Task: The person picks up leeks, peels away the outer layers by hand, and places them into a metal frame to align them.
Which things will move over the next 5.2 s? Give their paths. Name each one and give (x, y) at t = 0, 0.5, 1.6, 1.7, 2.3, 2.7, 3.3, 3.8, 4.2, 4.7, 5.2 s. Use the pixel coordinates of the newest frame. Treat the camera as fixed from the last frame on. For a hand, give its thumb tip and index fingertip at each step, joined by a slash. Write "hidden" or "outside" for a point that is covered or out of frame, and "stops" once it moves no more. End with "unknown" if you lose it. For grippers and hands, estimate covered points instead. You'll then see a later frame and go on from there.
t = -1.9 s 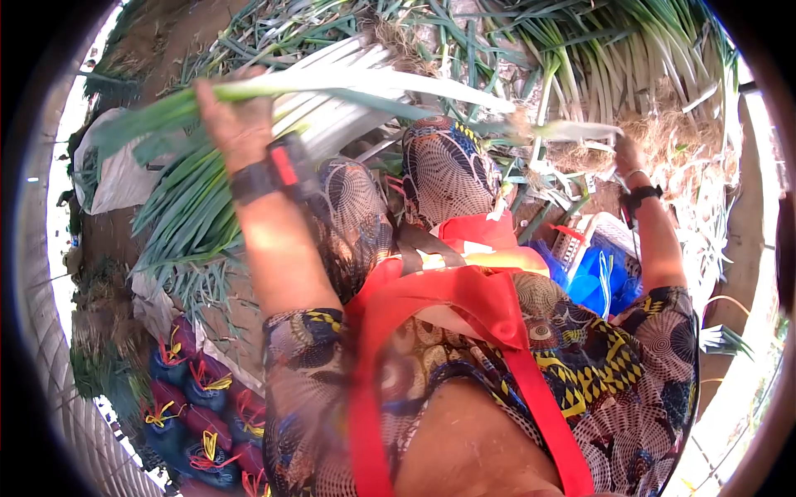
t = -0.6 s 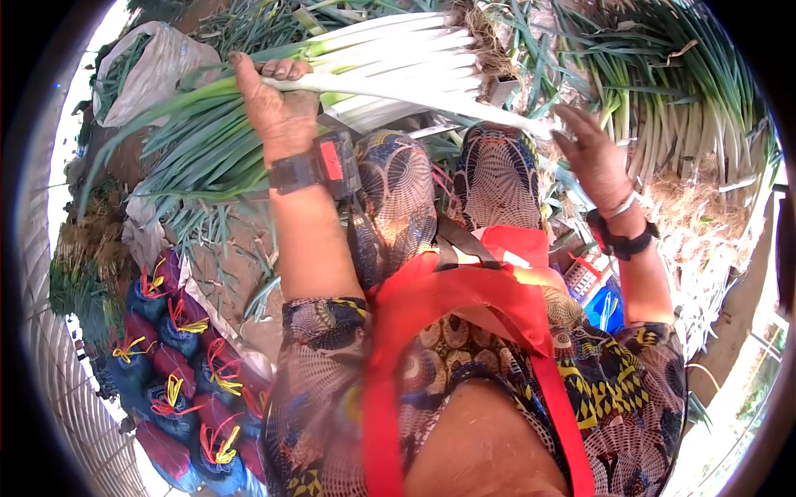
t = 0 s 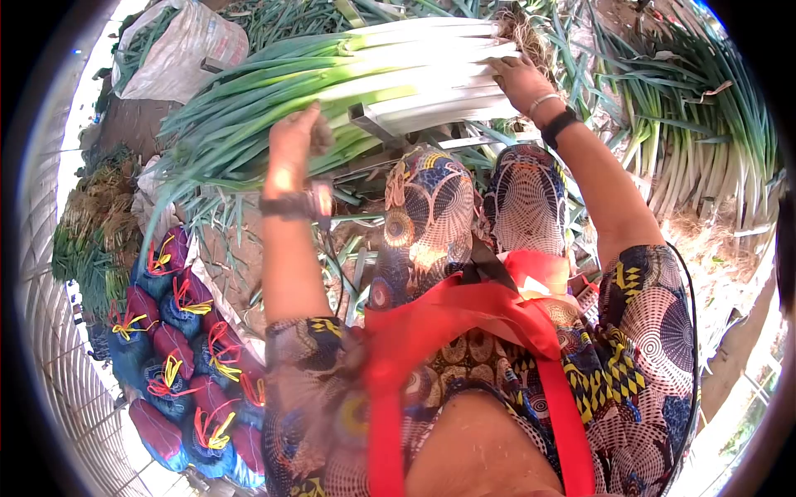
slender leek: (361, 96) (388, 89) hidden hidden hidden hidden hidden hidden hidden hidden hidden
medium leek: (638, 135) (638, 135) (639, 137) (639, 141) (646, 146) (621, 127) (384, 62) (351, 94) (345, 90) (345, 90) hidden
left hand: (316, 101)/(322, 117) (341, 91)/(334, 84) (336, 91)/(327, 88) (339, 95)/(330, 92) (348, 94)/(335, 89) (542, 33)/(568, 4) (314, 51)/(333, 30) (316, 126)/(324, 95) (323, 110)/(325, 85) (333, 117)/(334, 104) (285, 116)/(273, 106)
right hand: (496, 74)/(491, 60) (492, 80)/(492, 75) (593, 187)/(598, 190) (579, 199)/(582, 199) (621, 169)/(619, 174) (631, 276)/(602, 246) (567, 162)/(560, 131) (490, 87)/(480, 69) (486, 78)/(478, 60) (451, 44)/(463, 20) (446, 60)/(452, 42)

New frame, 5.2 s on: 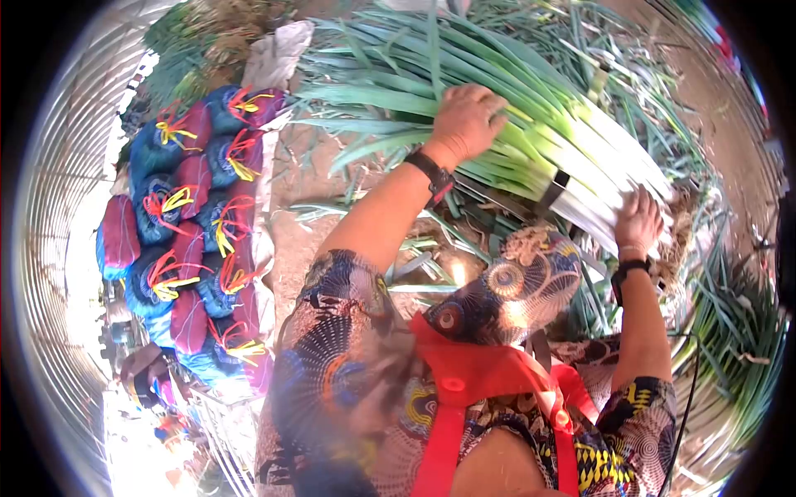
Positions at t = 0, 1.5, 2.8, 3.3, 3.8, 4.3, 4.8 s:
thick leek: hidden hidden (701, 361) (701, 361) (696, 360) (679, 356) (700, 409)
left hand: (506, 122)/(501, 102) (436, 79)/(406, 95) (500, 102)/(506, 89) (672, 335)/(684, 326) (672, 328)/(681, 323) (677, 317)/(685, 313) (679, 313)/(691, 302)
right hand: (632, 196)/(644, 185) (633, 193)/(643, 185) (641, 201)/(638, 196) (660, 383)/(657, 382) (640, 379)/(647, 386) (611, 371)/(609, 373) (624, 431)/(630, 409)

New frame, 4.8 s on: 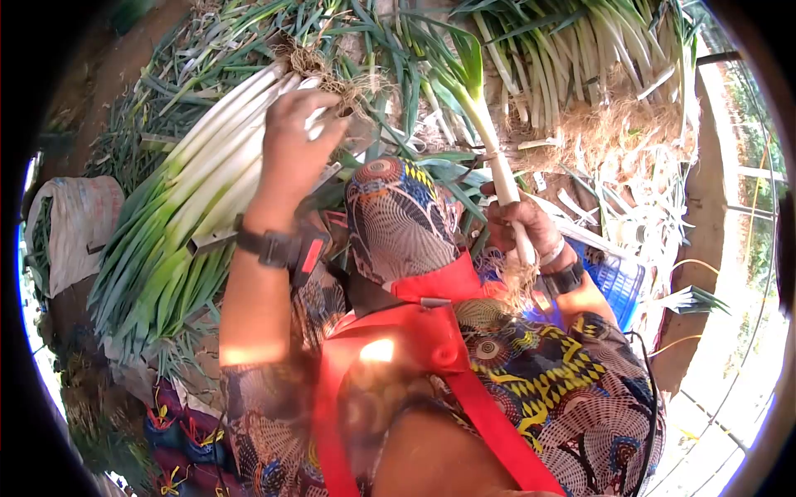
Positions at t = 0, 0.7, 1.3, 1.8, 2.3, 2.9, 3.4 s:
thick leek: (476, 109) (266, 201) (251, 265) (216, 287) (147, 339) (178, 162) (186, 153)
left hand: (339, 121)/(333, 97) (285, 187)/(285, 180) (237, 294)/(222, 277) (198, 310)/(192, 296) (124, 376)/(118, 366) (167, 201)/(157, 184) (154, 212)/(154, 194)
right hand: (505, 212)/(487, 189) (388, 221)/(362, 162) (541, 108)/(543, 90) (524, 109)/(521, 101) (228, 277)/(191, 258) (252, 116)/(250, 101) (249, 90)/(251, 82)

